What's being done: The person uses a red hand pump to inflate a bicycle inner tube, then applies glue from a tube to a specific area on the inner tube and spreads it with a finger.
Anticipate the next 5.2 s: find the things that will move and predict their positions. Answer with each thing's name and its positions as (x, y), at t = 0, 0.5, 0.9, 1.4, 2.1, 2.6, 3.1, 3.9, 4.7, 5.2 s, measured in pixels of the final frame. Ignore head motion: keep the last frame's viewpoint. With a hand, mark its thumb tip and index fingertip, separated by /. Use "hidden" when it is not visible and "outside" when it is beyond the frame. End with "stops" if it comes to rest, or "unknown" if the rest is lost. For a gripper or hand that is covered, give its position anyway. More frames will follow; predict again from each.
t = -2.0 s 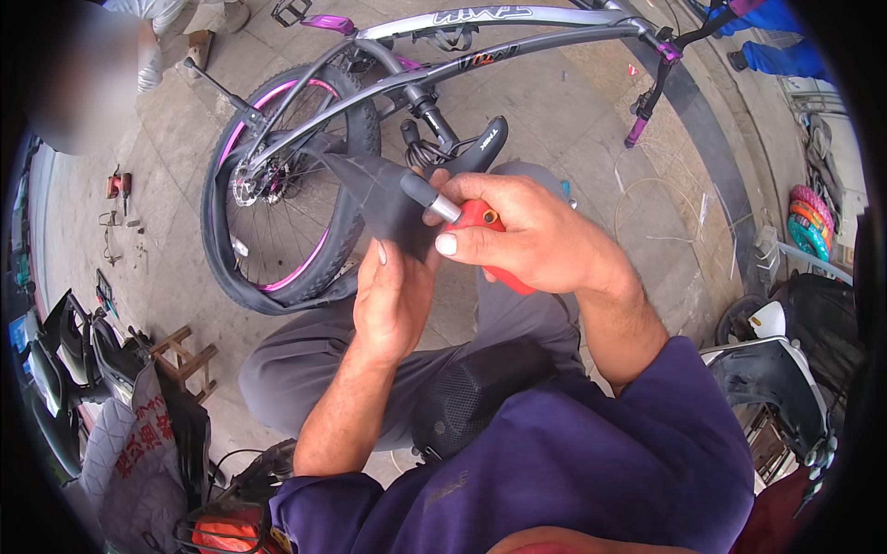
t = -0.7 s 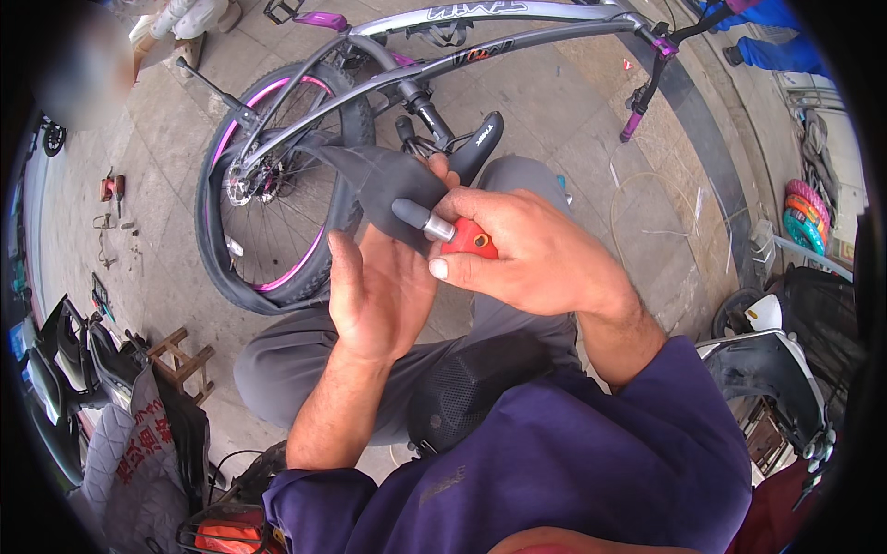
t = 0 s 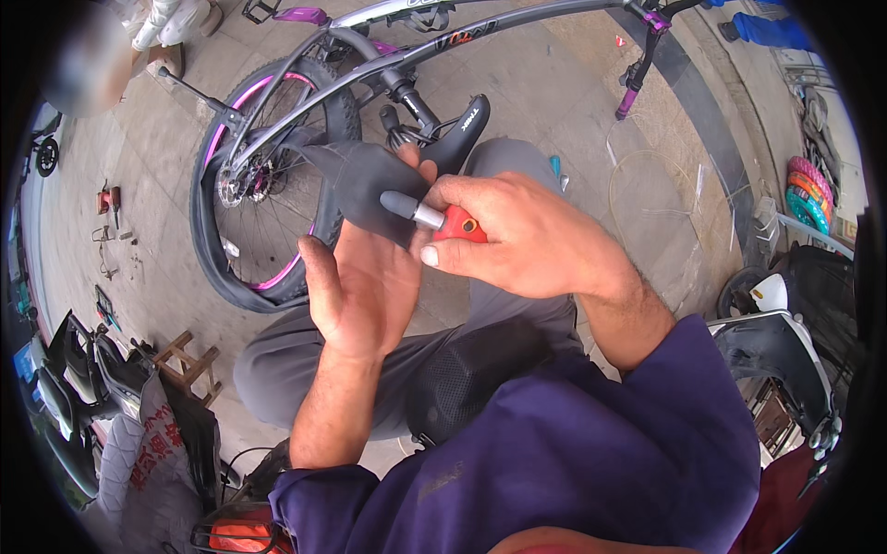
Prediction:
red handheld tool with grey tip: (459, 224) (607, 203) (599, 229) stops
black bicycle inner tube: (371, 191) (383, 221) (436, 218) (421, 208) (408, 196) (396, 174) (427, 201) stops
left hand: (278, 239)/(380, 154) (311, 233)/(384, 183) (409, 236)/(441, 189) (314, 240)/(428, 184) (292, 231)/(411, 178) (309, 223)/(416, 168) (380, 309)/(343, 275) (58, 307)/(74, 318) (45, 303)/(50, 303) (46, 277)/(57, 286)
right hand: (440, 255)/(448, 228) (600, 188)/(597, 184) (577, 167)/(597, 155) (429, 337)/(359, 247) (507, 109)/(522, 37) (409, 273)/(403, 128) (541, 214)/(545, 190) (71, 234)/(97, 240) unknown

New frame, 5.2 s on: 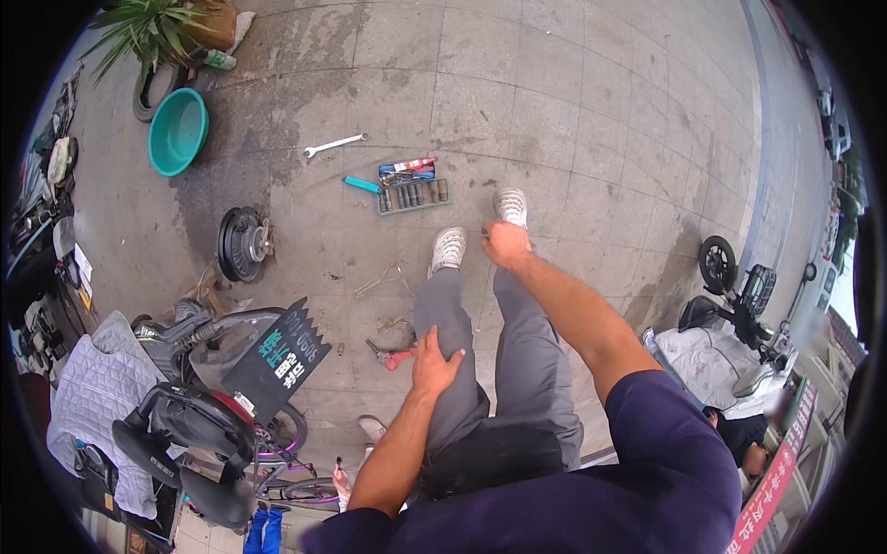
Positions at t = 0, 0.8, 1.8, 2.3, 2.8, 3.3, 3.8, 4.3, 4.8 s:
black bicycle inner tube: (225, 454) (225, 454) (225, 454) (225, 454) (225, 454) (225, 454) (225, 454) (225, 454) (208, 466)
small black tray of tools: (407, 170) (402, 166) (324, 532) (240, 522) (186, 481) (169, 475) (190, 450) (227, 424) (226, 440)
white glue tube: hidden hidden (298, 549) (225, 532) (178, 493) (166, 486) (191, 463) (226, 438) (226, 441)
left hand: (459, 351)/(430, 326) (534, 356)/(539, 351) (330, 536)/(325, 519) (262, 536)/(268, 527) (208, 522)/(216, 519) (205, 498)/(217, 495) (187, 466)/(184, 463) (211, 436)/(221, 438) (204, 454)/(207, 448)
right hand: (484, 239)/(487, 232) (402, 149)/(401, 146) (313, 539)/(306, 528) (230, 520)/(223, 509) (179, 488)/(174, 476) (164, 481)/(163, 476) (188, 456)/(192, 458) (226, 430)/(233, 435) (211, 466)/(218, 470)

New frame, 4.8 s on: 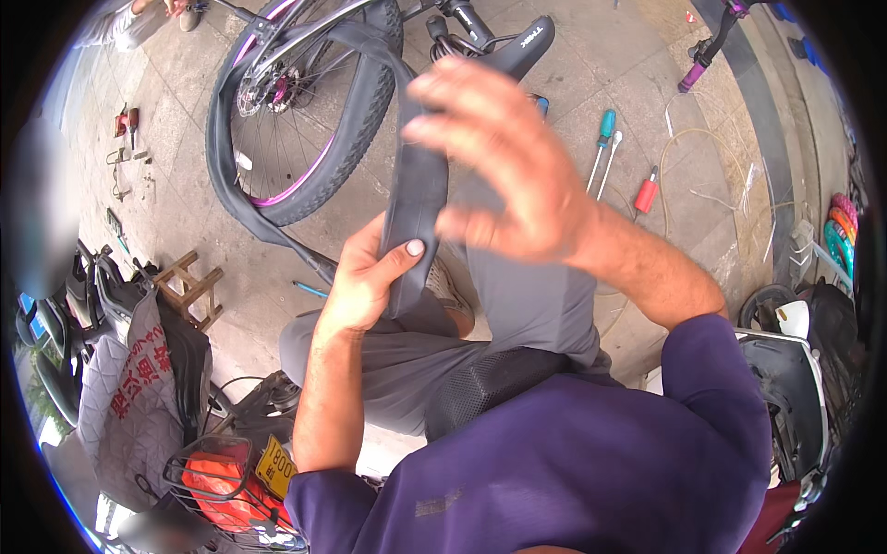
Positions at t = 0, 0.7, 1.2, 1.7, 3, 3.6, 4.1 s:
black bicycle inner tube: (416, 208) (357, 261) (398, 234) (411, 241) (290, 258) (253, 298) (264, 291)
white glue tube: (545, 128) (540, 123) (533, 123) (561, 113) (384, 304) (368, 304) (347, 292)
small blue glue cap: hidden hidden hidden hidden (444, 361) (385, 295) (353, 315)
left hand: (409, 239)/(413, 218) (345, 315)/(371, 293) (398, 287)/(403, 282) (428, 276)/(414, 248) (321, 355)/(297, 310) (279, 363)/(258, 312) (283, 373)/(256, 320)
right hand: (463, 176)/(453, 120) (496, 204)/(498, 190) (531, 133)/(525, 117) (565, 100)/(568, 93) (432, 303)/(426, 306) (457, 320)/(445, 323) (416, 297)/(409, 286)

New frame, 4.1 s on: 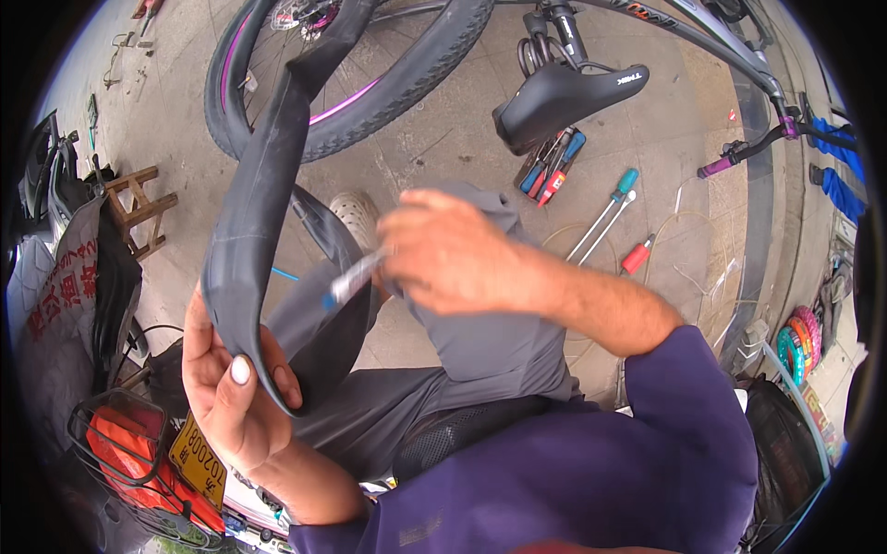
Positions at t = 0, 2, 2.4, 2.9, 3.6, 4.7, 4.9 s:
black bicycle inner tube: (245, 242) (434, 221) (449, 236) (471, 222) stops
white glue tube: (358, 277) (533, 140) (533, 137) (587, 323) (576, 254) (543, 219) (538, 219)
small blue glue cap: (330, 301) (502, 96) (487, 82) (466, 277) (469, 250) (461, 292) (490, 308)
left hand: (239, 365)/(212, 277) (398, 258)/(380, 257) (416, 267)/(395, 252) (460, 287)/(459, 268) (466, 250)/(459, 256) (463, 297)/(460, 288) (487, 314)/(484, 301)
right hand: (412, 300)/(406, 285) (463, 187)/(495, 189) (464, 218)/(499, 200) (553, 332)/(548, 315) (518, 245)/(494, 215) (514, 214)/(501, 191) (510, 214)/(499, 193)

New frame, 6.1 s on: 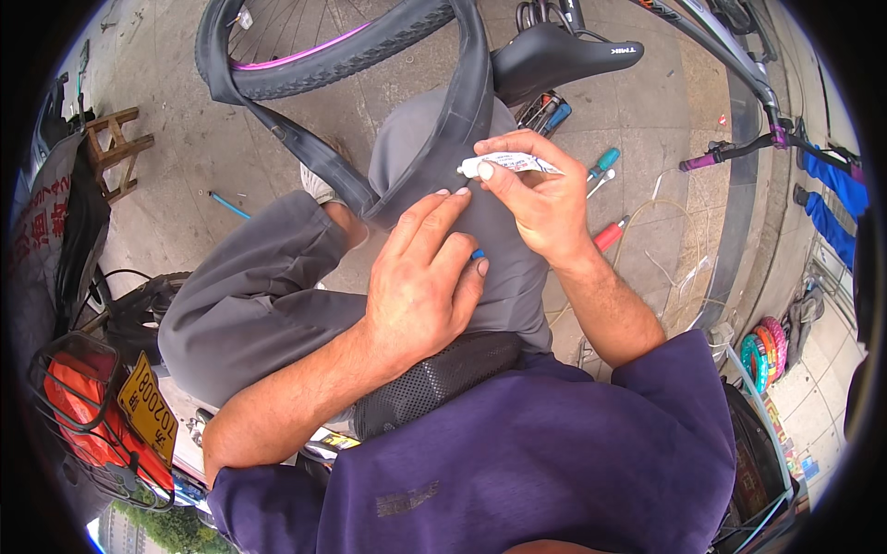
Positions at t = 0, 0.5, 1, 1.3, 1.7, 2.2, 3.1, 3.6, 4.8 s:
black bicycle inner tube: (446, 158) (446, 158) (446, 158) (446, 158) (446, 158) (446, 158) (434, 151) (420, 176) (449, 171)
white glue tube: (509, 165) (511, 167) (548, 171) (532, 208) (543, 219) (545, 220) (575, 152) (563, 147) (563, 147)
small blue glue cap: (477, 253) (480, 254) (461, 225) (451, 220) (463, 231) (466, 231) (549, 169) hidden hidden
right hand: (485, 169)/(481, 146) (489, 167)/(485, 150) (517, 172)/(518, 144) (500, 215)/(492, 188) (504, 235)/(496, 215) (505, 230)/(499, 205) (561, 152)/(561, 153) (509, 173)/(487, 172) (446, 387)/(516, 313)

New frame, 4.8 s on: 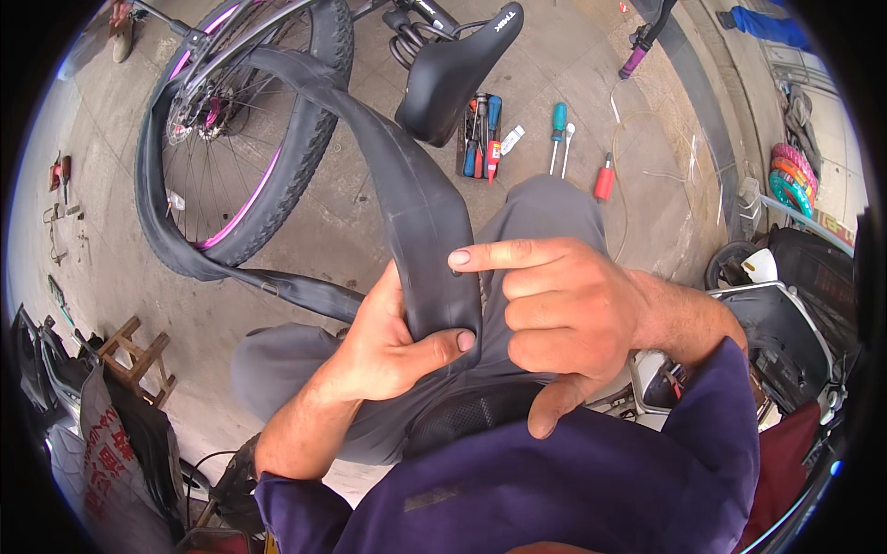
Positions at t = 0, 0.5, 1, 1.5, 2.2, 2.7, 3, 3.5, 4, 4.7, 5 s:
black bicycle inner tube: (432, 247) (427, 248) (425, 243) (410, 233) (422, 237) (415, 236) (412, 233) (409, 235) (411, 230) (404, 233) (429, 238)
left hand: (467, 338)/(458, 253) (465, 342)/(450, 251) (455, 337)/(449, 246) (451, 338)/(443, 251) (461, 331)/(453, 244) (454, 339)/(446, 248) (456, 333)/(444, 252) (456, 332)/(445, 250) (458, 328)/(446, 244) (457, 323)/(434, 236) (459, 328)/(434, 239)
right hand: (534, 447)/(562, 344) (517, 441)/(538, 354) (513, 439)/(530, 351) (527, 433)/(544, 348) (534, 438)/(537, 346) (536, 448)/(544, 358) (541, 445)/(536, 357) (541, 454)/(543, 358) (501, 429)/(511, 339) (596, 387)/(564, 332) (578, 129)/(567, 150)

